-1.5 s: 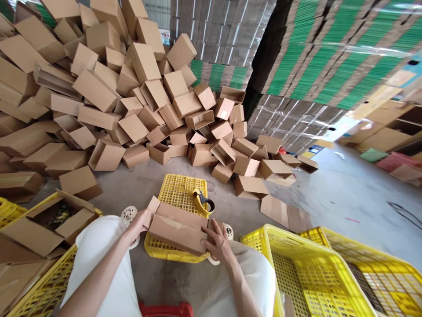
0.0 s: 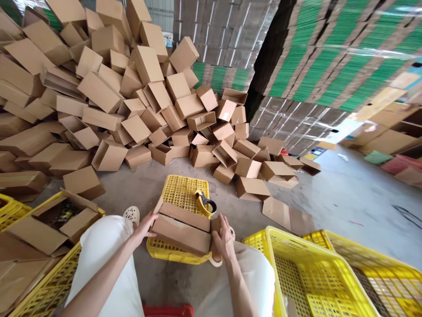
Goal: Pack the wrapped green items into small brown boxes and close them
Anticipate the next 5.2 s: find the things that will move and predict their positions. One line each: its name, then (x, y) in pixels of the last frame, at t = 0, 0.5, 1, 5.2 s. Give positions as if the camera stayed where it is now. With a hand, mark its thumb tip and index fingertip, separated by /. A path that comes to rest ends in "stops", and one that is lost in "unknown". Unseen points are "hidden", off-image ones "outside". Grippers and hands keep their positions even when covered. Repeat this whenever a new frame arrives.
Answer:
left hand: (158, 216)/(157, 212) (155, 212)/(152, 208) (172, 219)/(153, 206) (166, 228)/(162, 209)
right hand: (215, 231)/(218, 214) (208, 228)/(213, 235) (199, 232)/(205, 249) (199, 229)/(197, 222)

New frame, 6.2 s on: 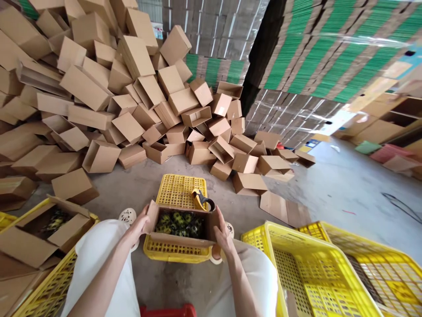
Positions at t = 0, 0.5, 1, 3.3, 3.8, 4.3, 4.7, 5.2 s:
small brown cardboard box with wrapped green items: (181, 225) (183, 230) (184, 234) (184, 231) stops
right hand: (214, 227)/(215, 207) (216, 234)/(205, 224) (217, 253)/(208, 223) (220, 230)/(218, 218) (207, 243)/(216, 221) (204, 242)/(205, 213) (206, 228)/(206, 211) (211, 226)/(204, 224)

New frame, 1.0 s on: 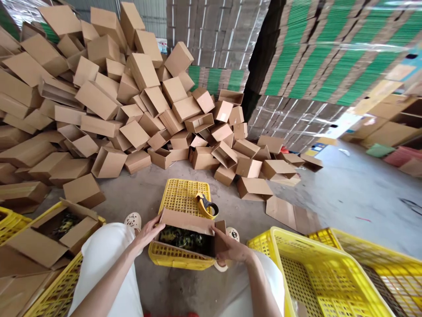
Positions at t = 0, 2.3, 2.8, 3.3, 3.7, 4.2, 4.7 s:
left hand: (165, 224)/(166, 213) (153, 214)/(155, 219) (161, 219)/(155, 222) (164, 232)/(156, 215) (166, 232)/(166, 223) (166, 229)/(166, 221) (164, 224)/(165, 222)
right hand: (221, 256)/(212, 226) (224, 233)/(222, 221) (211, 247)/(220, 226) (208, 246)/(209, 217) (210, 232)/(209, 214) (214, 229)/(208, 228) (217, 250)/(212, 234)

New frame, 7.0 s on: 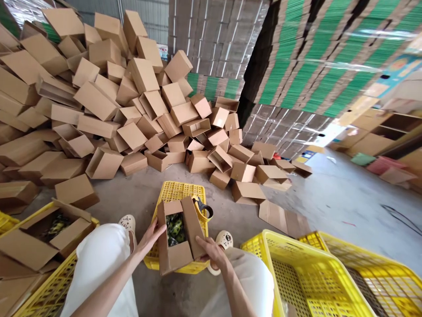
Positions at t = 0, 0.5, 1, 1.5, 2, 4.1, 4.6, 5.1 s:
small brown cardboard box with wrapped green items: (179, 233) (172, 233) (173, 240) (174, 241) (173, 242) (173, 235) (181, 229) (183, 229)
right hand: (197, 235)/(196, 245) (196, 234)/(201, 214) (191, 263)/(198, 227) (188, 271)/(197, 231) (189, 273)/(197, 230) (182, 243)/(185, 242) (194, 231)/(203, 222) (216, 230)/(228, 221)

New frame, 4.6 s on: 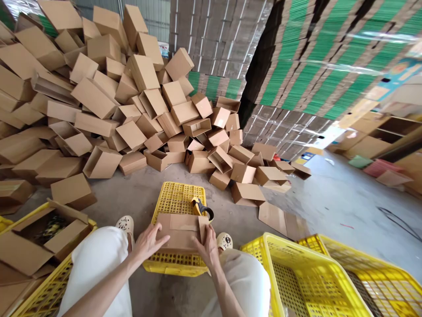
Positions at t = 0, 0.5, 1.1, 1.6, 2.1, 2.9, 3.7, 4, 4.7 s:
left hand: (165, 234)/(162, 230) (148, 214)/(150, 215) (145, 214)/(148, 221) unknown
right hand: (195, 235)/(204, 225) (217, 234)/(229, 225) (207, 247)/(211, 231) (197, 257)/(205, 224) unknown

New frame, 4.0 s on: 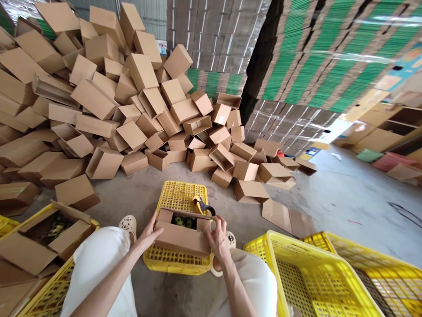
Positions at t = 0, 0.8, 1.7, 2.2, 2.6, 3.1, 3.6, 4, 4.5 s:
left hand: (165, 227)/(155, 212) (160, 220)/(159, 216) (156, 216)/(160, 217) (175, 237)/(166, 214) (153, 223)/(155, 214) (150, 226)/(152, 220) (155, 219)/(158, 213) (165, 230)/(165, 218) (169, 238)/(159, 216)
right hand: (208, 229)/(209, 219) (208, 234)/(205, 230) (211, 231)/(206, 234) (195, 244)/(201, 234) (218, 238)/(220, 215) (215, 258)/(207, 230) (205, 238)/(207, 231) (213, 230)/(218, 218) (191, 244)/(197, 227)

